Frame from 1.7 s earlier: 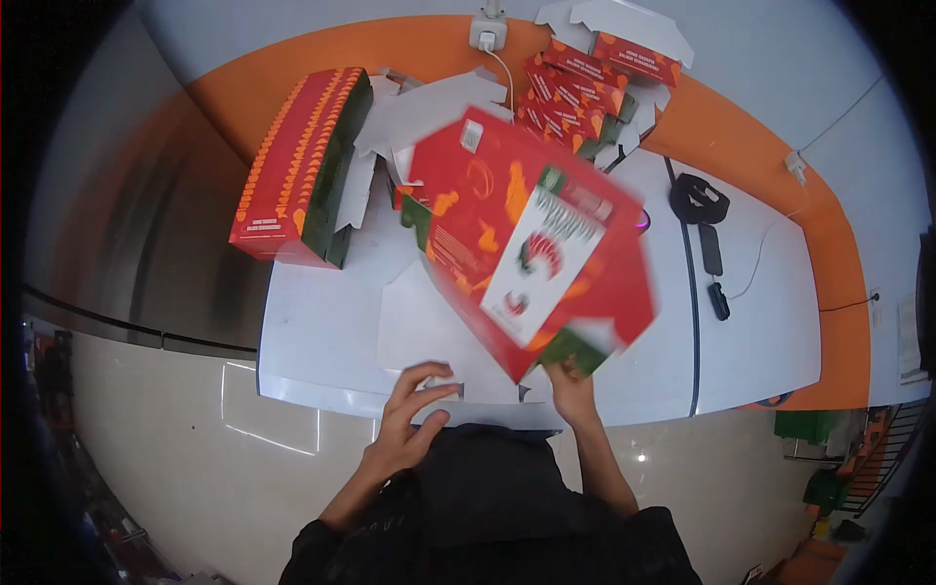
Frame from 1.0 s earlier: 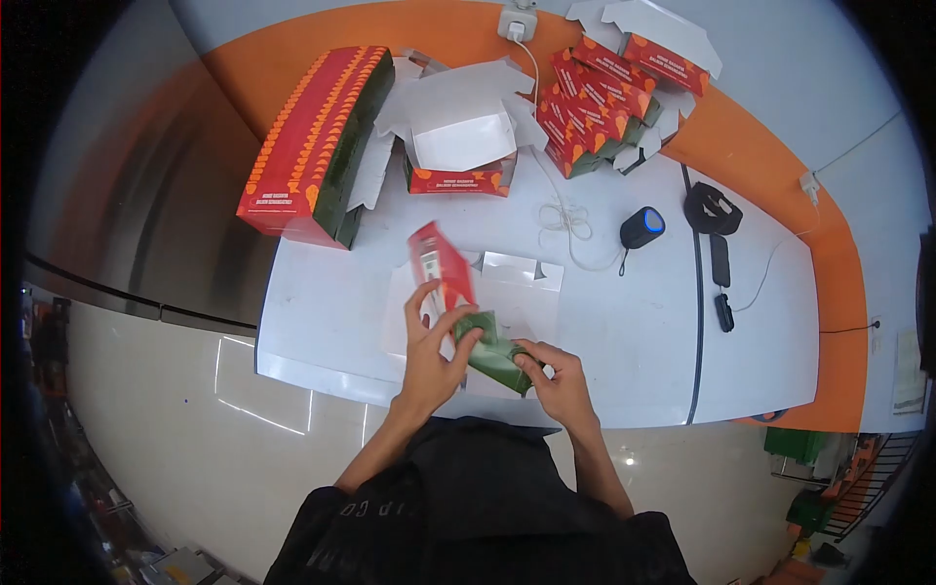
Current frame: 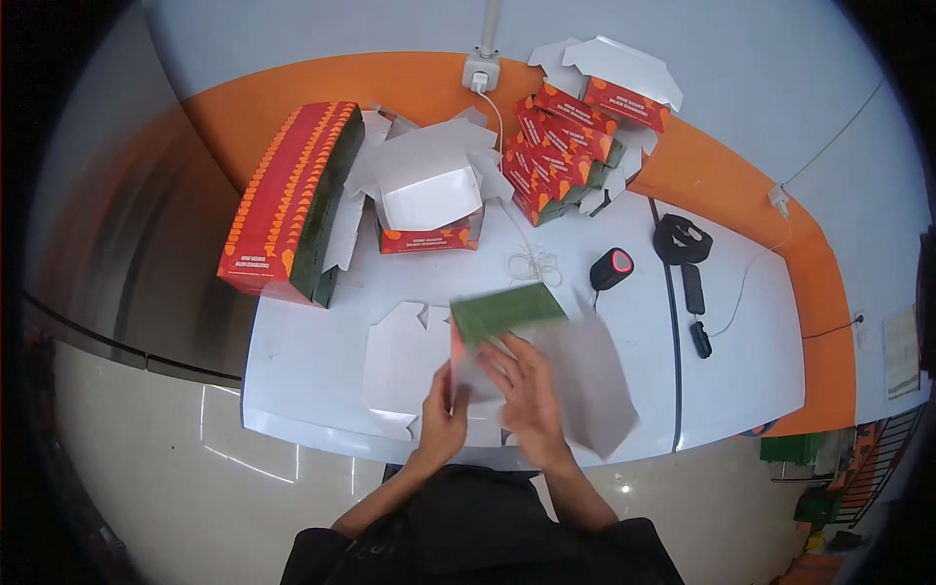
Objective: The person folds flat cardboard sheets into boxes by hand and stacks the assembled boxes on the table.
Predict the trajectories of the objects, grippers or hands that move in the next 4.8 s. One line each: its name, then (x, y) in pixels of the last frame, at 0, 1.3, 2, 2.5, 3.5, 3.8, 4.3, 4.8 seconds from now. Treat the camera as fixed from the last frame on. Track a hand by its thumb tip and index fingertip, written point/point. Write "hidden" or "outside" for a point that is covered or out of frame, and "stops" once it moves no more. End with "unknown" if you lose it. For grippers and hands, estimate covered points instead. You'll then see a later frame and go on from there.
red and green cardboard box: (529, 366) (493, 385) (468, 382) (470, 382) (431, 92) stops
red and green cardboard box: (414, 366) (414, 366) (414, 366) (414, 366) (414, 366) (414, 366) (455, 417) (481, 431)
left hand: (472, 397)/(461, 363) (467, 420)/(467, 408) (438, 406)/(441, 406) (464, 418)/(465, 412) (471, 416)/(482, 389) (464, 449)/(476, 432) (473, 422)/(477, 421) (492, 429)/(492, 423)
right hand: (494, 413)/(499, 345) (485, 425)/(480, 411) (480, 400)/(479, 377) (480, 410)/(470, 395) (505, 446)/(534, 403) (512, 449)/(514, 421) (532, 432)/(536, 424) (513, 430)/(513, 420)

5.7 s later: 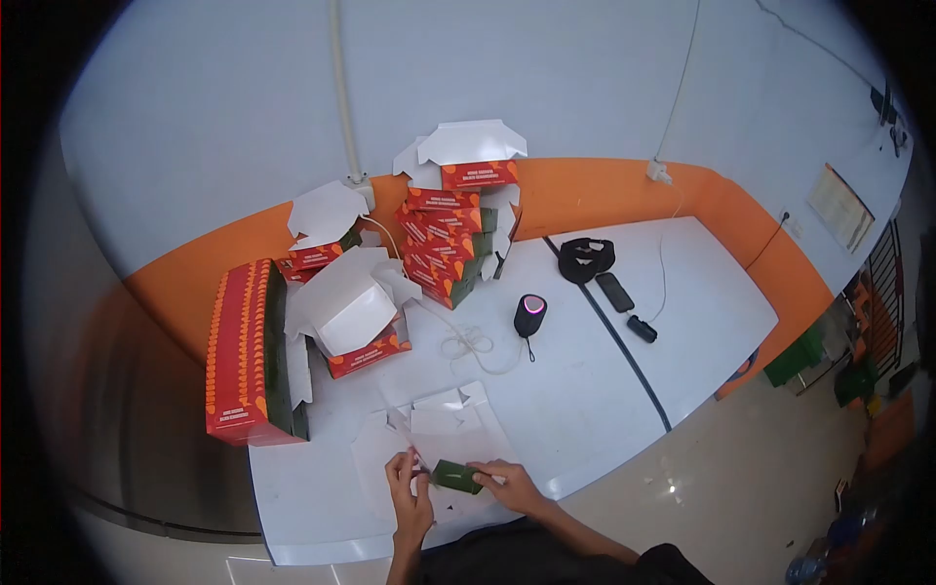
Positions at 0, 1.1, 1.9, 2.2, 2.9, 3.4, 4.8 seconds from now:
red and green cardboard box: (446, 450) (414, 454) (473, 453) (451, 448) (451, 444) (450, 449) (461, 442)
left hand: (428, 476)/(418, 456) (416, 487)/(407, 478) (439, 487)/(422, 467) (436, 482)/(424, 469) (416, 490)/(406, 462) (435, 476)/(424, 468) (446, 485)/(444, 483)
right hand: (476, 476)/(471, 463) (436, 494)/(427, 485) (466, 473)/(453, 446) (439, 525)/(416, 478) (465, 489)/(450, 482) (462, 484)/(455, 482) (466, 458)/(465, 438)

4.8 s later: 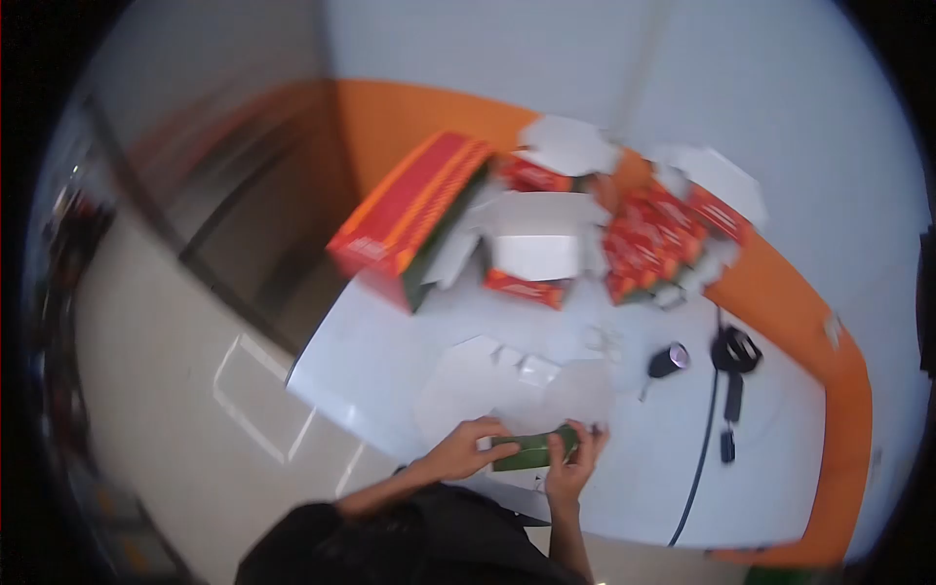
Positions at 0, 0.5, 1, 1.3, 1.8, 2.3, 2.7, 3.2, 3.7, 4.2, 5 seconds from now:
red and green cardboard box: (544, 421) (554, 400) (660, 194) (560, 146) stops
red and green cardboard box: (465, 388) (465, 388) (465, 388) (465, 388) (506, 401) (501, 408) (499, 412) (517, 384) (534, 401) (534, 396) (577, 429)
left hand: (515, 451)/(513, 447) (526, 443)/(523, 435) (495, 465)/(513, 448) (497, 465)/(507, 457) (506, 421)/(508, 421) (514, 437)/(520, 430) (514, 453)/(518, 448) (480, 474)/(491, 473) (515, 444)/(526, 431) (519, 444)/(530, 427) (527, 449)/(520, 418)
right hand: (547, 441)/(561, 424) (529, 455)/(546, 418) (635, 250)/(688, 215) (605, 155)/(641, 121) (577, 465)/(593, 420) (546, 443)/(555, 432) (531, 459)/(535, 450) (560, 451)/(561, 445) (529, 453)/(530, 444) (526, 451)/(528, 442) (573, 434)/(576, 417)

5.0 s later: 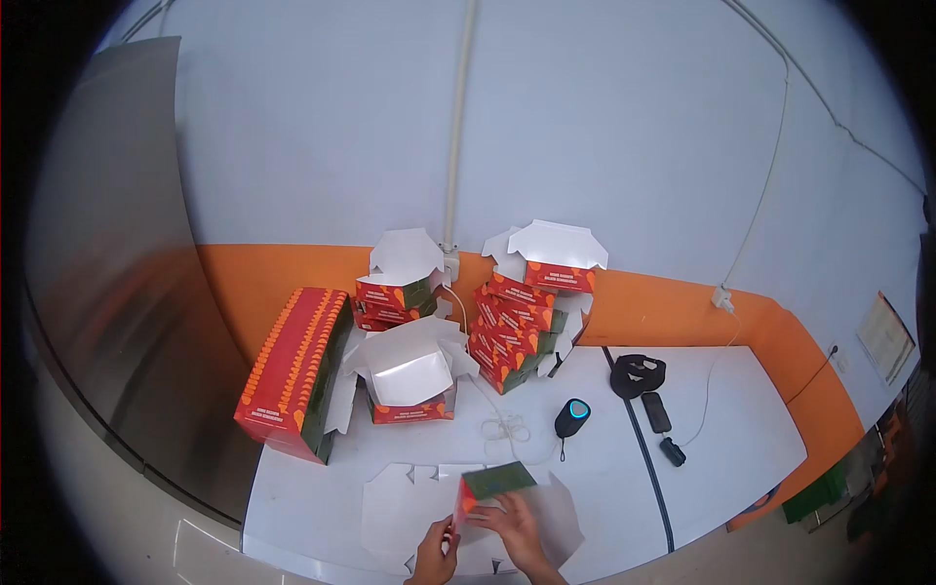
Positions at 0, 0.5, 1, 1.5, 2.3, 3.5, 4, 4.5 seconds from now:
red and green cardboard box: (509, 509) (479, 516) (498, 517) (496, 521) (478, 522) (441, 476) (418, 358) (402, 360)
left hand: (467, 541)/(450, 519) (452, 552)/(451, 536) (471, 553)/(476, 543) (477, 545)/(474, 537) (457, 550)/(452, 539) (448, 521)/(446, 514) (437, 395)/(435, 372) (427, 402)/(424, 377)
right hand: (492, 515)/(487, 501) (473, 564)/(470, 541) (489, 544)/(484, 540) (492, 539)/(490, 531) (466, 544)/(462, 529) (479, 532)/(481, 502) (481, 572)/(492, 540) (495, 564)/(503, 540)

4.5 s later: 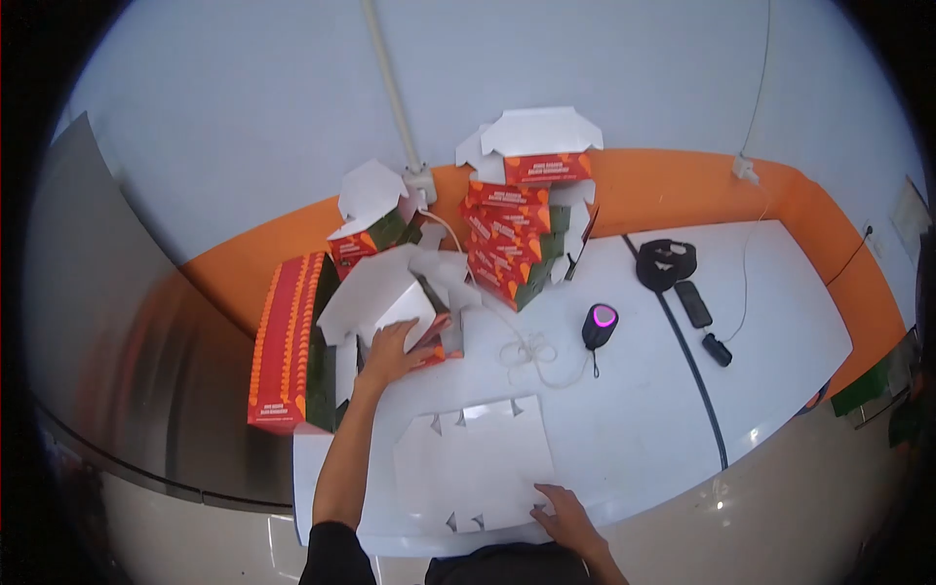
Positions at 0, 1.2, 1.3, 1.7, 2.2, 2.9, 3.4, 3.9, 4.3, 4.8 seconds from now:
red and green cardboard box: (471, 465) (467, 478) (465, 479) (470, 478) (456, 451) (455, 473) (475, 437) (425, 502) (456, 515) (489, 490)
black portable speaker with light ring: (598, 325) (598, 325) (598, 325) (598, 325) (598, 325) (598, 325) (598, 325) (600, 325) (608, 320) (677, 334)
left hand: (425, 348)/(416, 321) (486, 498)/(487, 495) (483, 497)/(486, 495) (495, 502)/(496, 497) (461, 539)/(464, 522) (473, 494)/(462, 477) (499, 496)/(409, 483) (392, 510)/(412, 490) (439, 523)/(443, 513) (494, 539)/(480, 513)
right hand: (532, 515)/(538, 487) (544, 501)/(544, 491) (533, 499)/(533, 487) (529, 498)/(529, 482) (537, 483)/(531, 472) (503, 497)/(498, 484) (502, 525)/(473, 495) (610, 351)/(612, 316) (604, 326)/(623, 301) (666, 332)/(695, 325)

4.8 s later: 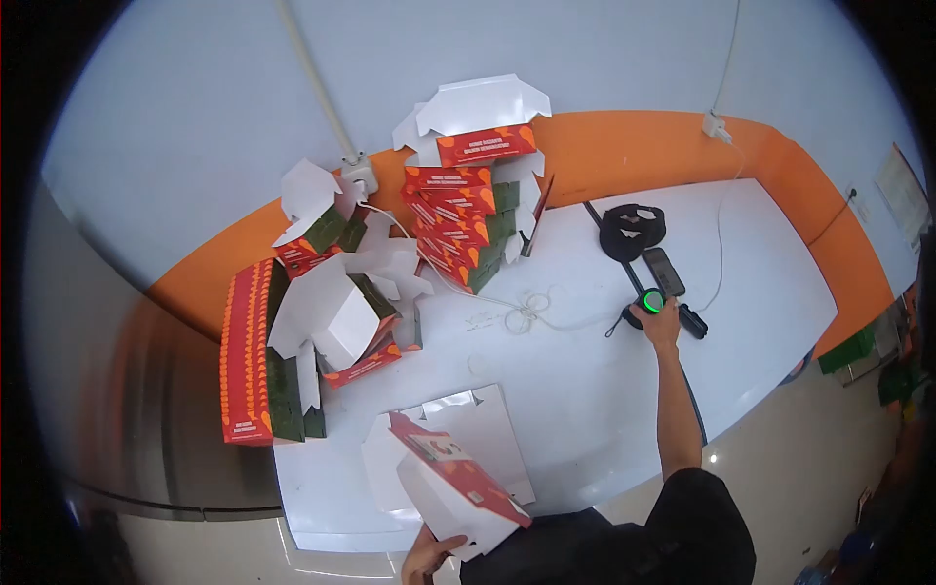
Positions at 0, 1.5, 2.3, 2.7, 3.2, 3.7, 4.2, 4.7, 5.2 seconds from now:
red and green cardboard box: (456, 486) (506, 474) (460, 514) (415, 500) (396, 498) (456, 478) (503, 443) (485, 287) (485, 287)
left hand: (464, 536)/(450, 509) (493, 526)/(499, 505) (455, 544)/(449, 513) (377, 534)/(386, 531) (355, 555)/(370, 550) (454, 548)/(451, 542) (555, 489)/(545, 465) (473, 524)/(431, 494) (408, 532)/(360, 525)
right hand: (632, 309)/(664, 299) (521, 516)/(512, 511) (451, 557)/(448, 539) (412, 543)/(413, 536) (376, 548)/(357, 531) (467, 527)/(462, 518) (526, 491)/(544, 435) (576, 319)/(588, 279) (667, 259)/(668, 249)

